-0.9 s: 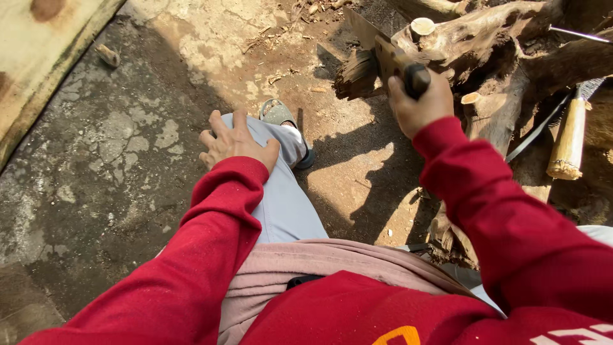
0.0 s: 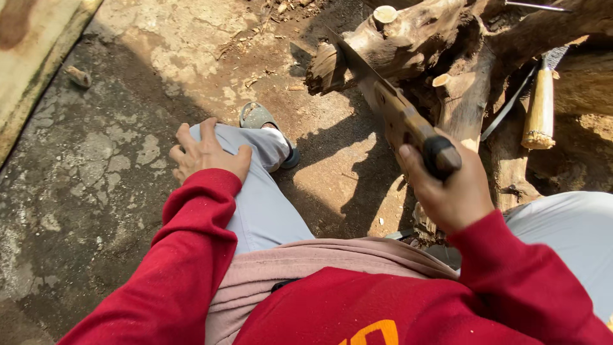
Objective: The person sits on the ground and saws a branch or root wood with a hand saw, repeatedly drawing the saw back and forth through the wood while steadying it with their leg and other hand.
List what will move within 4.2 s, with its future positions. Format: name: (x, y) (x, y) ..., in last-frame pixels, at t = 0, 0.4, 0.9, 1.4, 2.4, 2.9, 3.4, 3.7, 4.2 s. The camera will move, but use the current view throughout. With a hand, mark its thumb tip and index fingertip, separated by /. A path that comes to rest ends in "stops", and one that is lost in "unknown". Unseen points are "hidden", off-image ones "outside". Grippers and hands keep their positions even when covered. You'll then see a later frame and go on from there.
hand saw with wooden handle: (391, 103) (348, 37) (346, 38) (354, 50) (390, 68) (382, 70) (359, 54) (368, 55) (387, 72)
right hand: (401, 152)/(403, 143) (347, 49)/(347, 30) (350, 59)/(355, 39) (372, 56)/(382, 58) (436, 35)/(441, 75) (417, 52)/(421, 90) (375, 36)/(388, 67) (389, 31)/(396, 69) (434, 53)/(436, 95)

